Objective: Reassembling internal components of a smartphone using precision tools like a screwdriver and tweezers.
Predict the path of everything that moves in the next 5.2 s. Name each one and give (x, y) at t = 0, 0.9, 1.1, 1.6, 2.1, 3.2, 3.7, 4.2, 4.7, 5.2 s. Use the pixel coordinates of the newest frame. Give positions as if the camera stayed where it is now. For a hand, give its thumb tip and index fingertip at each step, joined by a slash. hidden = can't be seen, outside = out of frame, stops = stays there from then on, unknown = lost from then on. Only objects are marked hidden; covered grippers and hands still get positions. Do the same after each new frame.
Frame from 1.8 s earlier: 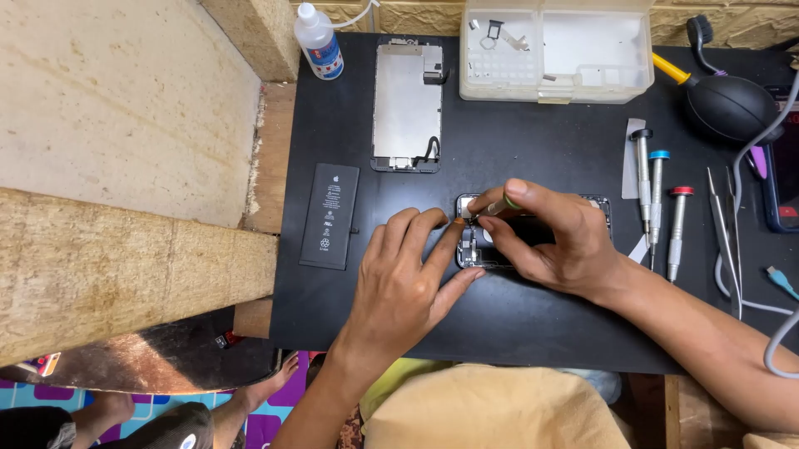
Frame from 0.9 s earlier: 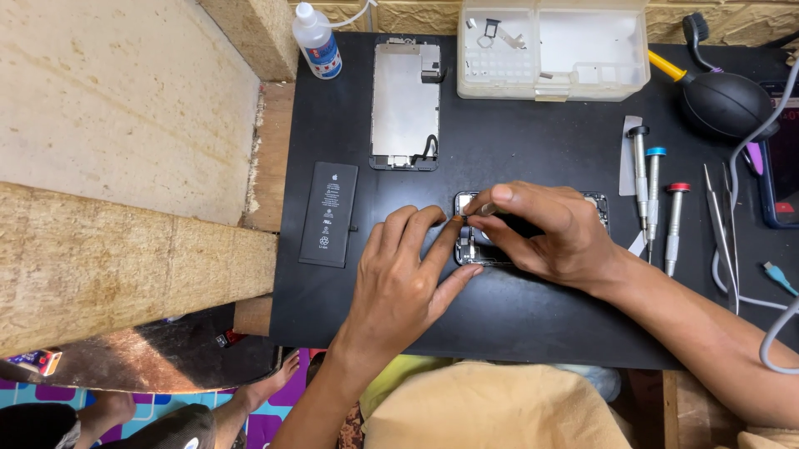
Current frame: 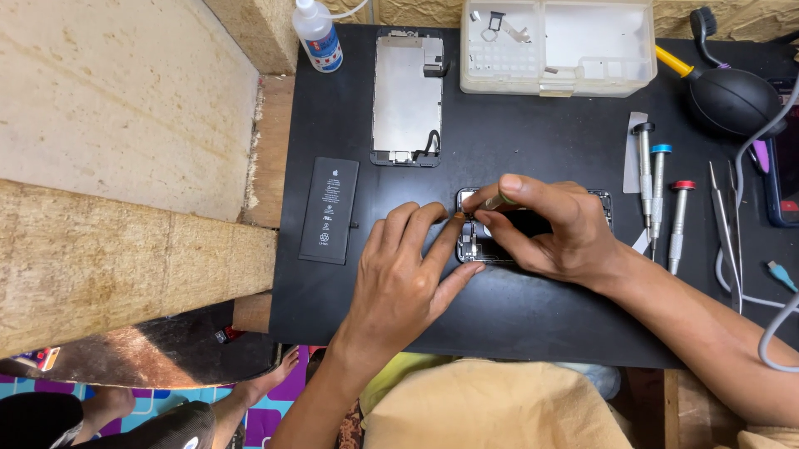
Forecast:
green-capped precision screwdriver: (492, 202) (497, 198) (498, 200) (511, 189) (511, 184) (504, 198) (507, 196) (502, 197) stops
left hand: (482, 261)/(459, 216) (483, 260)/(458, 215) (482, 258)/(457, 218) (491, 265)/(475, 222) stops
right hand: (484, 217)/(507, 183) (490, 213)/(518, 173) (490, 216)/(520, 178) (494, 206)/(543, 161) (492, 204)/(541, 154) (491, 216)/(534, 173) (491, 214)/(535, 170) (491, 216)/(526, 174) (488, 219)/(522, 185) (479, 218)/(517, 182)

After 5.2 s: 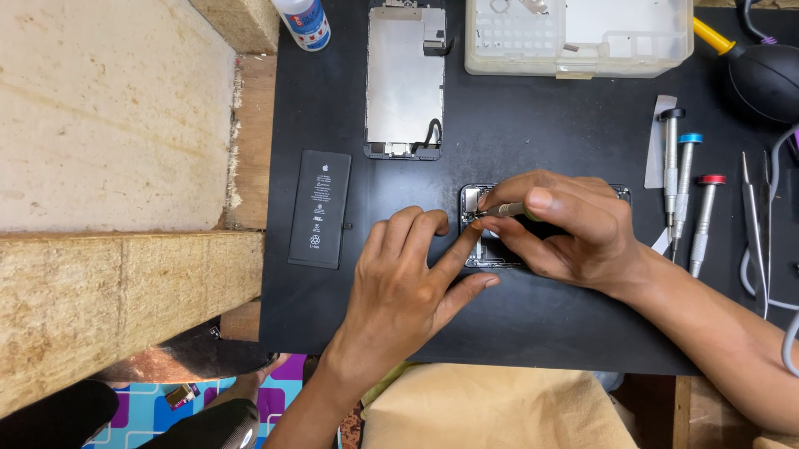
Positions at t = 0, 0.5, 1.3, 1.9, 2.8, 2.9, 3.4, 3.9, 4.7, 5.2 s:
green-capped precision screwdriver: (507, 210) (543, 178) (521, 200) (515, 202) (507, 207) (507, 205) (509, 205) (551, 168) (535, 170) (600, 110)
right hand: (485, 224)/(533, 195) (515, 199)/(591, 147) (501, 216)/(561, 177) (499, 220)/(553, 181) (486, 224)/(526, 188) (493, 217)/(528, 185) (485, 223)/(529, 184) (517, 196)/(598, 127) (510, 202)/(576, 127) (574, 153)/(645, 26)

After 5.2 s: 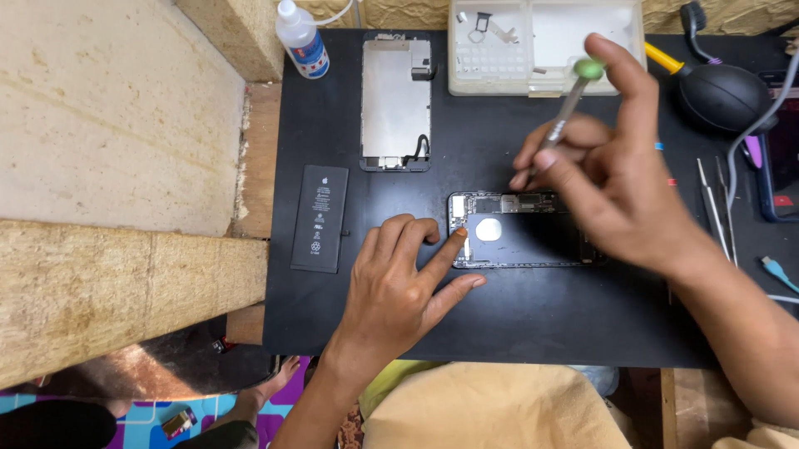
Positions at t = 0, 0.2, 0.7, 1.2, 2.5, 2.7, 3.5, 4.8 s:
green-capped precision screwdriver: (561, 121) (610, 116) (708, 201) (676, 205) stops
silver metal tweezers: (713, 217) (713, 217) (713, 217) (713, 217) (523, 227) (524, 227) (522, 227) (507, 224)
right hand: (541, 158)/(588, 50) (607, 156)/(615, 68) (708, 230)/(712, 187) (710, 222)/(742, 220) (520, 238)/(512, 220) stops

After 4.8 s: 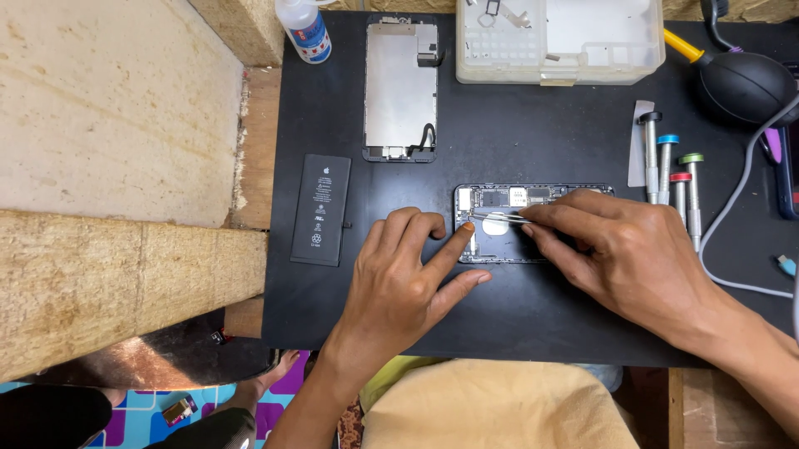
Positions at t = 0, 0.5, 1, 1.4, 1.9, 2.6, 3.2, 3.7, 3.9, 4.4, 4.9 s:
green-capped precision screwdriver: (694, 202) (694, 202) (694, 202) (694, 202) (694, 202) (694, 202) (694, 202) (694, 202) (694, 202) (694, 202) (747, 168)
silver metal tweezers: (519, 220) (518, 219) (526, 199) (522, 198) (522, 198) (525, 200) (577, 189) outside (793, 201) (737, 199) (737, 199)
right hand: (529, 234)/(524, 212) (533, 233)/(529, 213) (541, 215)/(534, 197) (533, 210)/(530, 194) (534, 209)/(531, 194) (537, 210)/(530, 195) (571, 212)/(568, 186) (729, 216)/(738, 203) (722, 213)/(731, 199) (678, 192)/(690, 199) (761, 141)/(775, 140)

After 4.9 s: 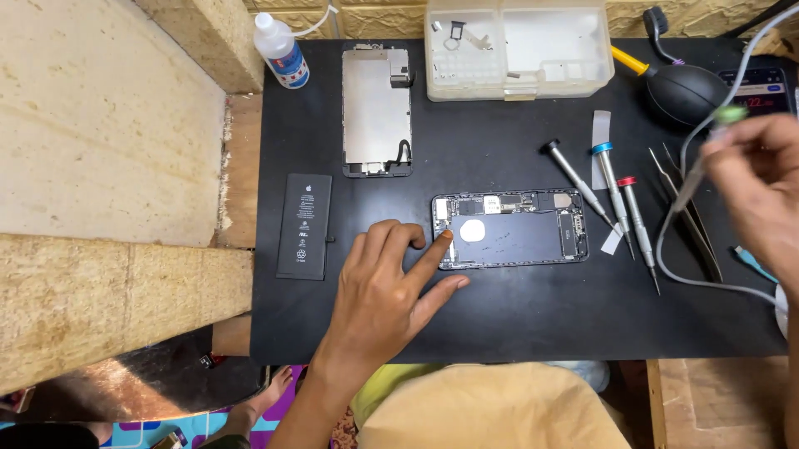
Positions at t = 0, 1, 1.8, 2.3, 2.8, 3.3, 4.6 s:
green-capped precision screwdriver: (699, 167) (476, 163) (465, 164) (462, 166) (456, 173) (456, 173) (501, 180)
right hand: (709, 142)/(720, 141) (477, 190)/(515, 144) (469, 195)/(491, 147) (466, 193)/(485, 147) (467, 198)/(484, 158) (466, 196)/(482, 159) (467, 185)/(480, 128)

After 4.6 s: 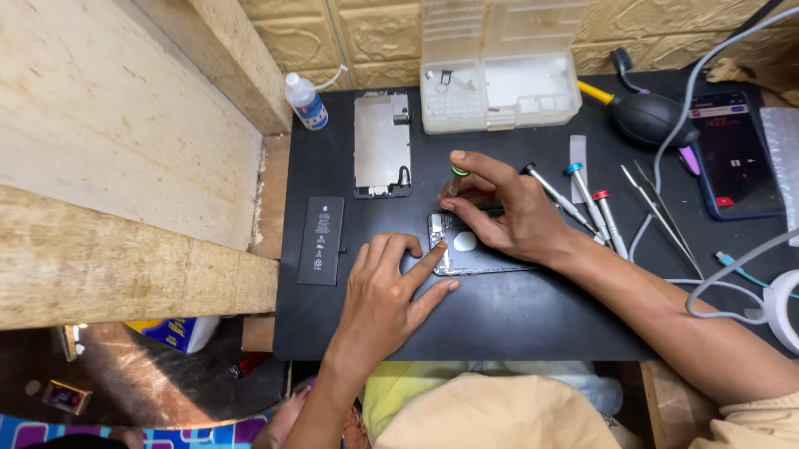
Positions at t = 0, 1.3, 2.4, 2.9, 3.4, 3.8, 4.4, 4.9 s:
green-capped precision screwdriver: (454, 185) (508, 130) stops
right hand: (451, 201)/(453, 152) (494, 145)/(533, 85) stops

